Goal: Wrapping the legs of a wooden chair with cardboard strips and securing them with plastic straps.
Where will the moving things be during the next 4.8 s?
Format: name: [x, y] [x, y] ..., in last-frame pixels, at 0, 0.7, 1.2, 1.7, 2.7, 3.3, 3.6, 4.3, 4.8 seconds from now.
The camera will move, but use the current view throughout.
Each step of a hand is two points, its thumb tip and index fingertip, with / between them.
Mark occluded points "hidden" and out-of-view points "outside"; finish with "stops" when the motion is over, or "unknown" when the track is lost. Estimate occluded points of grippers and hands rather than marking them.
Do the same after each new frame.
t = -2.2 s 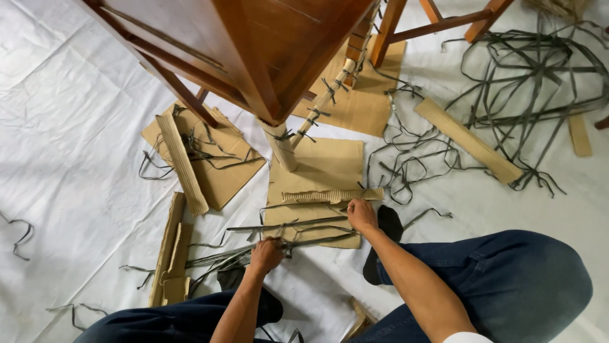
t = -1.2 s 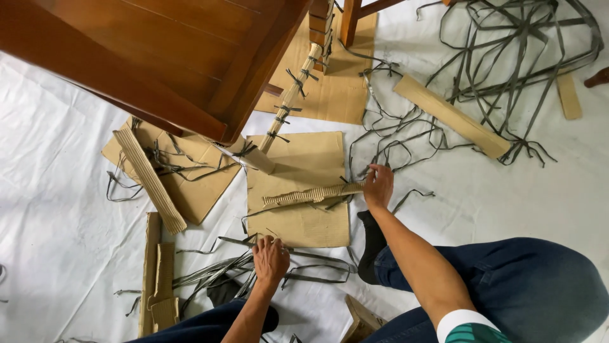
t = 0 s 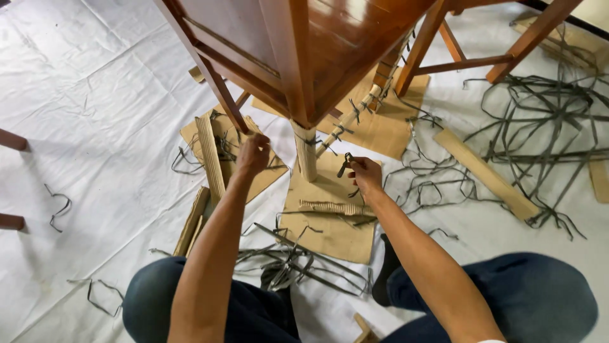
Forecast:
short dark plastic strap: [346, 164] [292, 150] [303, 151] [304, 171] [296, 174] [298, 163] [297, 163] [302, 160] [302, 159]
left hand: [268, 148]/[270, 142] [286, 143]/[286, 141] [284, 158]/[288, 163] [291, 173]/[293, 176] [303, 182]/[302, 185] [295, 163]/[293, 165] [298, 159]/[300, 174] [282, 163]/[284, 163] [273, 161]/[274, 161]
right hand: [350, 162]/[350, 160] [318, 143]/[319, 144] [321, 165]/[312, 162] [312, 172]/[305, 167] [298, 172]/[291, 167] [304, 170]/[301, 167] [305, 168]/[303, 168] [319, 157]/[316, 162] [325, 155]/[318, 160]

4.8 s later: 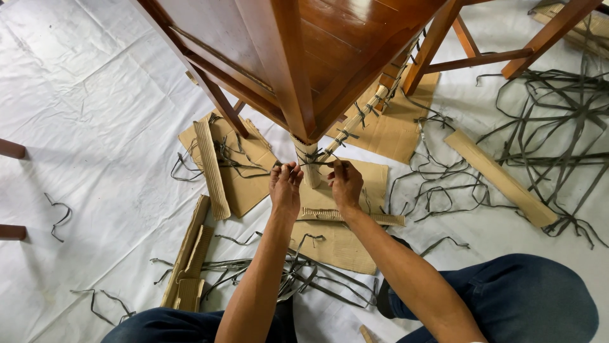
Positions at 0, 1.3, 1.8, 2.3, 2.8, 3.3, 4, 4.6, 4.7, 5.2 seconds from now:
left hand: [282, 166]/[283, 166] [280, 167]/[280, 168] [282, 166]/[282, 168] [306, 167]/[304, 169] [309, 169]/[308, 168] [307, 168]/[309, 171] [310, 170]/[307, 174] [309, 173]/[307, 174] [310, 174]/[307, 175] [308, 174]/[307, 169]
right hand: [336, 160]/[329, 165] [339, 158]/[339, 155] [314, 164]/[316, 167] [317, 164]/[317, 168] [316, 172]/[308, 172] [310, 178]/[306, 184] [314, 173]/[312, 177] [311, 169]/[313, 175] stops

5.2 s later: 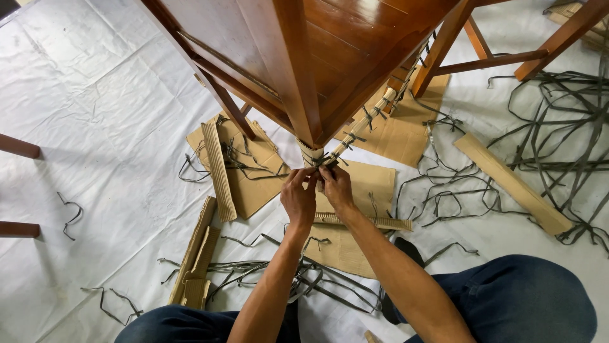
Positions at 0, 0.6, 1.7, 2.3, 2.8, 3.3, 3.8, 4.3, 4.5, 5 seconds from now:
short dark plastic strap: hidden hidden [369, 220] [337, 202] [327, 210] [328, 170] [315, 179] [312, 182] [311, 186] [308, 186]
left hand: [316, 175]/[315, 170] [305, 167]/[306, 168] [341, 247]/[339, 244] [336, 204]/[338, 208] [304, 195]/[301, 196] [306, 160]/[311, 145] [297, 181]/[300, 182] [302, 196]/[305, 198] [304, 199]/[307, 201] [316, 205]/[317, 207]
right hand: [317, 167]/[316, 176] [329, 162]/[324, 171] [371, 220]/[371, 217] [336, 212]/[338, 204] [349, 201]/[344, 201] [331, 149]/[326, 145] [331, 181]/[330, 183] [323, 192]/[323, 192] [315, 192]/[316, 192] [313, 188]/[308, 186]

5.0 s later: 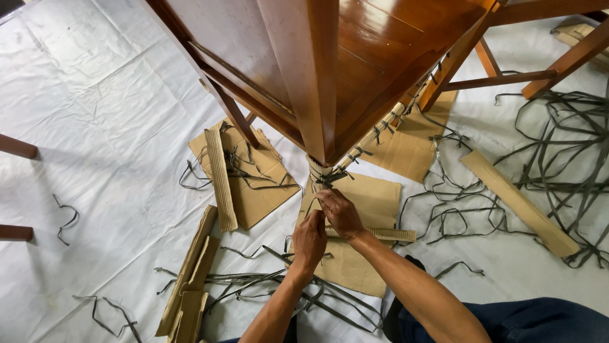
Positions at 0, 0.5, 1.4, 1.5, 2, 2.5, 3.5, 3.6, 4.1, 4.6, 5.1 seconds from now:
short dark plastic strap: [315, 197] [322, 195] [321, 195] [322, 194] [321, 195] [325, 192] [325, 190] [326, 192] [328, 200] [325, 198] [326, 195]
left hand: [322, 216]/[323, 219] [315, 204]/[296, 180] [319, 194]/[314, 199] [319, 190]/[315, 201] [309, 192]/[310, 198] [292, 186]/[299, 189] [316, 190]/[314, 190] [321, 192]/[317, 192] [322, 195]/[321, 197] [321, 198]/[320, 201] [321, 198]/[317, 197]
right hand: [320, 199]/[314, 197] [317, 199]/[315, 198] [320, 201]/[322, 198] [320, 199]/[322, 198] [330, 195]/[330, 196] [342, 190]/[340, 193] [329, 192]/[328, 195] [330, 192]/[329, 195] [324, 205]/[322, 210] [326, 197]/[324, 201] [328, 195]/[325, 200]

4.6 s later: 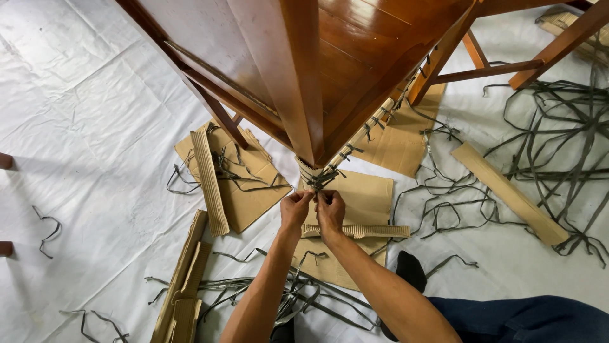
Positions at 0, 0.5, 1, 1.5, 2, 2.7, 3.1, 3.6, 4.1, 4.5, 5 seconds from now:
thin dark plastic strap: hidden hidden hidden hidden hidden hidden [406, 219] [407, 218] [419, 205] [404, 156] [432, 140]
left hand: [315, 194]/[313, 197] [314, 194]/[310, 193] [315, 195]/[313, 193] [305, 189]/[304, 189] [302, 190]/[301, 189] [316, 254]/[312, 242] [318, 259]/[317, 246] [322, 260]/[321, 249] [325, 260]/[323, 249] [338, 250]/[336, 237] [310, 223]/[307, 199]
right hand: [319, 192]/[318, 196] [321, 191]/[318, 196] [319, 189]/[317, 197] [325, 189]/[320, 195] [329, 194]/[328, 197] [369, 235]/[371, 229] [404, 227]/[403, 221] [398, 226]/[403, 222] [413, 211]/[418, 210] [402, 156]/[401, 161] [433, 144]/[421, 144]

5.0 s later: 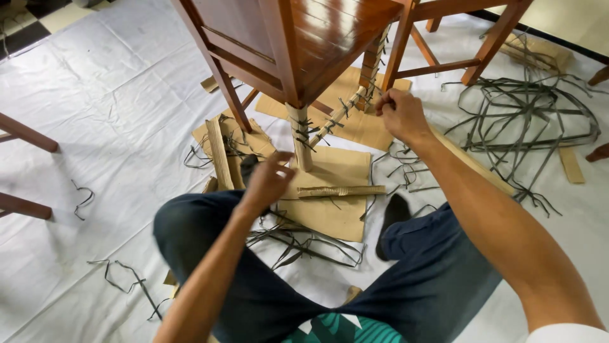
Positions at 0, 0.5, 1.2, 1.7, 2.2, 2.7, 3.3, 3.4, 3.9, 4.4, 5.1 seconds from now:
thin dark plastic strap: [383, 105] [334, 102] [338, 135] [318, 170] [303, 174] [300, 178] [295, 179] [295, 179] [298, 181] [298, 174] [300, 175]
left hand: [295, 172]/[293, 155] [292, 103]/[280, 95] [281, 144]/[278, 130] [305, 171]/[293, 160] [290, 167]/[292, 164] [286, 174]/[288, 176] [286, 183]/[289, 183] [288, 184]/[291, 183] [297, 187]/[298, 186] [294, 179]/[295, 177] [300, 176]/[302, 183]
right hand: [383, 108]/[375, 109] [329, 79]/[326, 95] [335, 127]/[333, 128] [315, 162]/[313, 161] [310, 165]/[314, 167] [307, 182]/[308, 185] [297, 183]/[297, 182] [297, 182]/[297, 181] [299, 182]/[295, 179] [299, 183]/[298, 179] [299, 177]/[299, 177]

